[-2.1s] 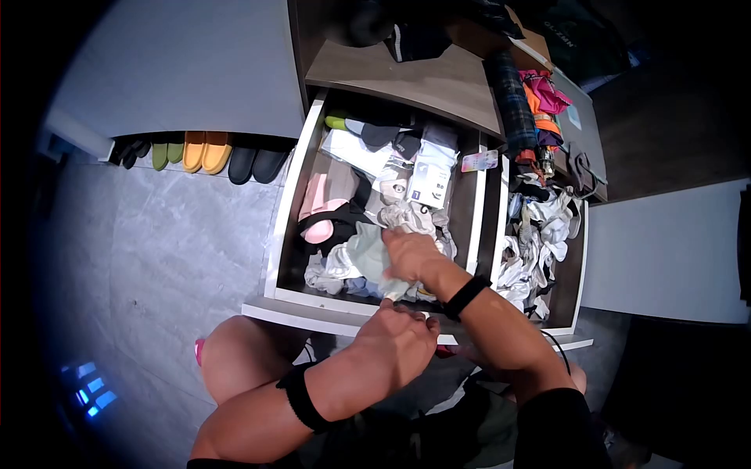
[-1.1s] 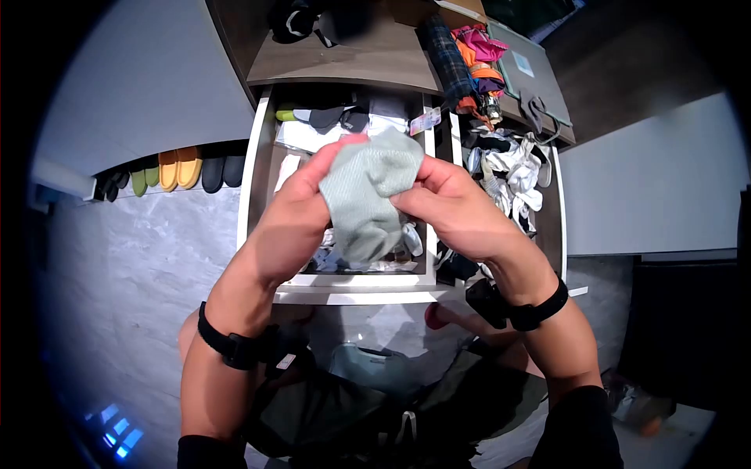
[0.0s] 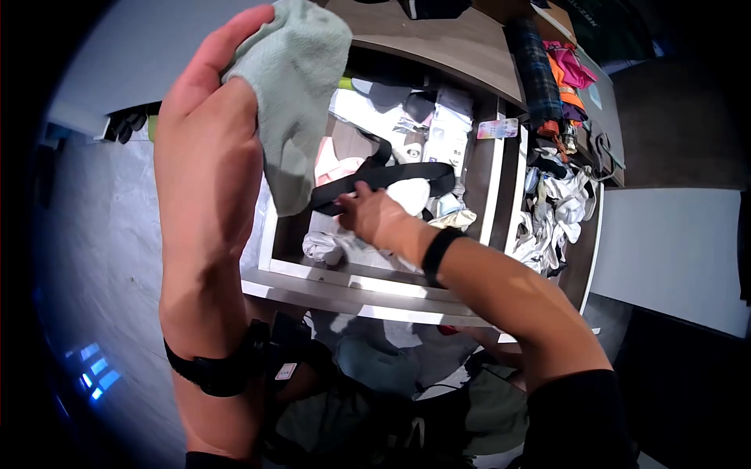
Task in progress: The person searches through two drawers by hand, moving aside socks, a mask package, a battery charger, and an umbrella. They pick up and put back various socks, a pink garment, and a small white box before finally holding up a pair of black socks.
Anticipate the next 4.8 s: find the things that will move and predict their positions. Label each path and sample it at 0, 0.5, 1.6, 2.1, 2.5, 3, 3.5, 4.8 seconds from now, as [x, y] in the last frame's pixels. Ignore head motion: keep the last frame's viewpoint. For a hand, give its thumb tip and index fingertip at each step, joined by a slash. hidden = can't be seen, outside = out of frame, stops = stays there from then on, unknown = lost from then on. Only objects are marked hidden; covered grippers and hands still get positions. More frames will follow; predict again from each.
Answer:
pale green sock: [291, 94] [270, 137] [295, 118] [353, 79] [321, 95] [329, 119] [265, 81] [533, 248]
pair of pink socks: [338, 158] [338, 158] [338, 158] [338, 158] [338, 158] [338, 158] [378, 183] [558, 204]
black strap: [381, 178] [425, 187] [417, 171] [417, 171] [391, 185] [569, 254] hidden hidden
bunch of white, blue and yellow socks: [417, 217] [503, 176] [416, 222] [408, 224] [415, 229] [593, 250] hidden [555, 262]
blue sock: hidden [494, 206] [356, 234] stops
left hand: [255, 70]/[269, 24] [271, 37]/[292, 5] [295, 46]/[298, 10] [276, 67]/[293, 15] [257, 69]/[284, 6] [266, 88]/[299, 8] [247, 67]/[260, 18] [388, 220]/[405, 172]
right hand: [355, 226]/[343, 224] [505, 187]/[492, 156] [436, 241]/[429, 167] [419, 220]/[409, 207] [454, 242]/[443, 221] [614, 297]/[628, 248] [404, 215]/[388, 166] [586, 235]/[586, 212]

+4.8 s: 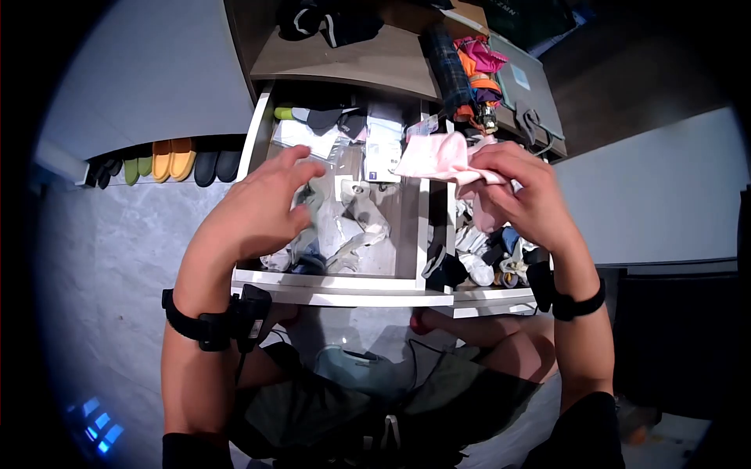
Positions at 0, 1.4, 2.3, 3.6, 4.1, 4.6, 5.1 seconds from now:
pair of pink socks: [452, 164] [414, 226] [413, 226] [401, 227] [409, 205] [399, 212] [404, 231]
left hand: [308, 204]/[319, 167] [418, 202]/[426, 208] [435, 247]/[429, 246] [422, 219]/[428, 223] [396, 214]/[401, 190] [430, 244]/[421, 221] [429, 254]/[426, 240]
right hand: [487, 183]/[478, 162] [455, 252]/[458, 249] [434, 253]/[436, 249] [441, 239]/[436, 243] [478, 221]/[474, 224] [441, 263]/[447, 253] [440, 250]/[438, 256]

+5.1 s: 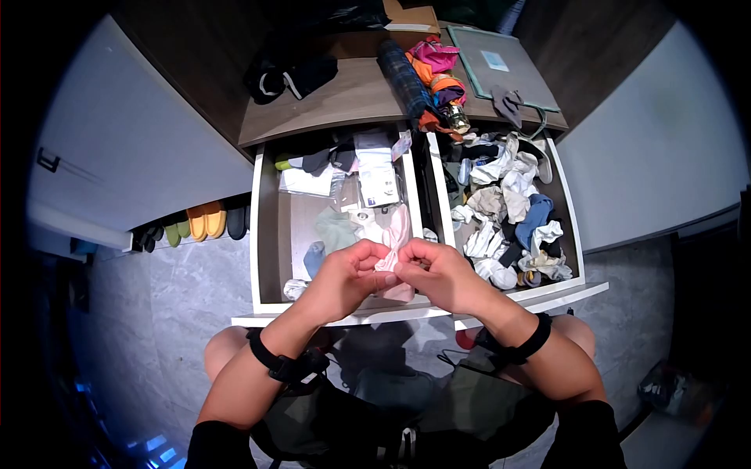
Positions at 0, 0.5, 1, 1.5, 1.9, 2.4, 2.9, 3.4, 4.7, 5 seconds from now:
pair of pink socks: [395, 252] [394, 254] [377, 298] [397, 275] [392, 328] [378, 336] [377, 143] stops
blue sock: [315, 258] [315, 258] [315, 258] [315, 258] [315, 258] [315, 258] [315, 258] [315, 258] hidden [338, 192]
crumpled white sock: [296, 288] [296, 288] [296, 288] [296, 288] [296, 288] [296, 288] [296, 288] [296, 288] [313, 270] [317, 191]
long off-white sock: hidden hidden hidden hidden hidden [372, 267] [372, 267] [372, 267] hidden [390, 249]
left hand: [394, 273]/[393, 260] [372, 243]/[382, 238] [360, 270]/[398, 265] [377, 253]/[387, 252] [392, 310]/[416, 294] [330, 233]/[333, 212] [275, 203]/[277, 183] [211, 188]/[219, 170] [179, 190]/[182, 172] [180, 186]/[186, 168]
right hand: [399, 268]/[404, 273] [408, 259]/[403, 261] [393, 265]/[380, 261] [408, 251]/[398, 247] [406, 284]/[392, 270] [391, 332]/[391, 328] [407, 241]/[403, 220] [492, 227]/[485, 218] [346, 274]/[323, 274] [345, 214]/[338, 199]

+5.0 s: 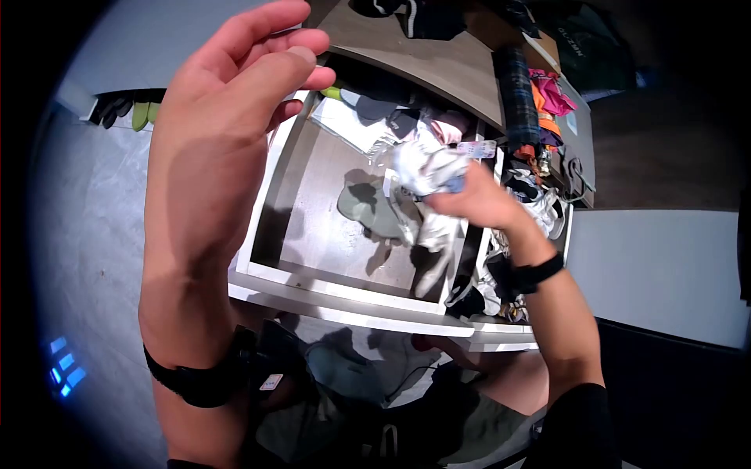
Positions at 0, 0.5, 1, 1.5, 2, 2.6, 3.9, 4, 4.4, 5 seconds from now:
pale green sock: [371, 211] [371, 211] [350, 245] [543, 244] [526, 246] stops
blue sock: [446, 182] [533, 268] [533, 268] [533, 268] hidden hidden hidden hidden hidden hidden
crumpled white sock: [420, 164] [516, 230] hidden hidden hidden hidden hidden hidden hidden hidden
white patterned sock: [404, 215] [404, 215] [377, 235] [533, 195] [545, 210] [545, 210] hidden hidden hidden hidden
white and gray sock: [461, 258] [461, 258] [461, 258] [461, 258] [461, 258] hidden [619, 334] [623, 359] outside [632, 294]
white-framed wooden drawer: [364, 205] [364, 205] [364, 205] [364, 205] [364, 205] [364, 205] [369, 174] [369, 171] [367, 167] [382, 174]
left hand: [304, 38]/[299, 19] [351, 59]/[343, 29] [366, 62]/[363, 35] [441, 172]/[437, 138] [431, 172]/[427, 151] [429, 189]/[419, 164] [432, 312]/[442, 287] [430, 307]/[439, 285] [424, 297]/[435, 281] [462, 312]/[460, 279]
right hand: [431, 205]/[424, 181] [510, 237]/[510, 210] [390, 278]/[379, 265] [558, 262]/[561, 259] [485, 312]/[474, 303] [463, 271]/[460, 251] [622, 338]/[627, 327] [626, 366]/[633, 356] [616, 468]/[623, 453] [633, 303]/[633, 294]

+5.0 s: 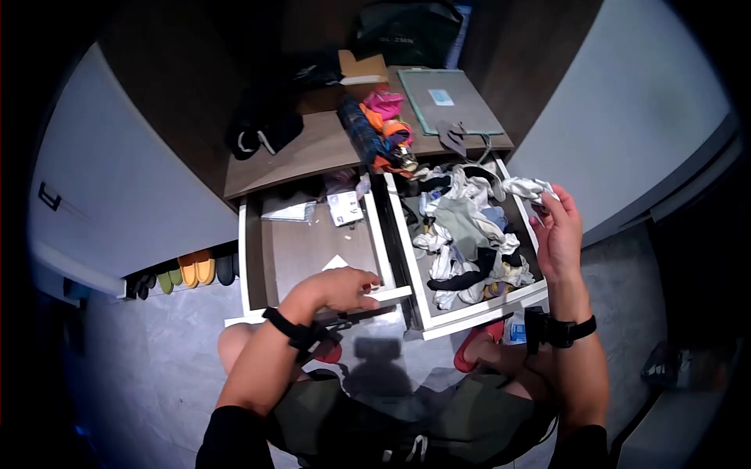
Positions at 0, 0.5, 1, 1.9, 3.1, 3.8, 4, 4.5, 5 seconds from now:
white and gray sock: [528, 189] [571, 202] [475, 242] [446, 256] [420, 266] [450, 248] [446, 247] [437, 247] [440, 244]
folded black socks: [280, 131] [280, 131] [280, 131] [280, 131] [280, 131] [280, 131] [284, 132] [270, 189] [296, 231]
left hand: [377, 307]/[375, 285] [400, 253]/[403, 246] [462, 242]/[460, 232] [438, 268]/[442, 253] [397, 253]/[396, 247] [272, 140]/[270, 124] [279, 149]/[272, 137] [270, 136]/[266, 150] [242, 148]/[239, 146]
right hand: [547, 194]/[547, 185] [576, 210]/[574, 204] [478, 249]/[486, 239] [443, 274]/[440, 263] [443, 279]/[443, 274] [461, 268]/[463, 264] stops

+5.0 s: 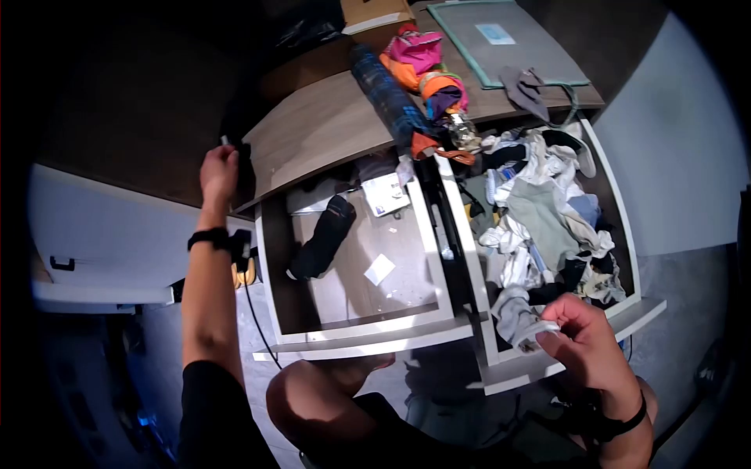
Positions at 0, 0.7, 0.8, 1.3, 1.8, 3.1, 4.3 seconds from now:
white and gray sock: [520, 320] [607, 296] [586, 326] [509, 330] [507, 360] [498, 353] hidden
rolled black socks with white stripe: [232, 152] [358, 250] stops
black sock with gray cuff: [556, 285] [556, 285] [556, 285] [556, 285] [532, 312] [633, 279] [551, 321]
right hand: [539, 338]/[544, 330] [621, 293]/[616, 278] [597, 331]/[592, 315] [590, 277]/[584, 263] [561, 305]/[561, 291] [672, 244]/[665, 229] [570, 274]/[570, 272]

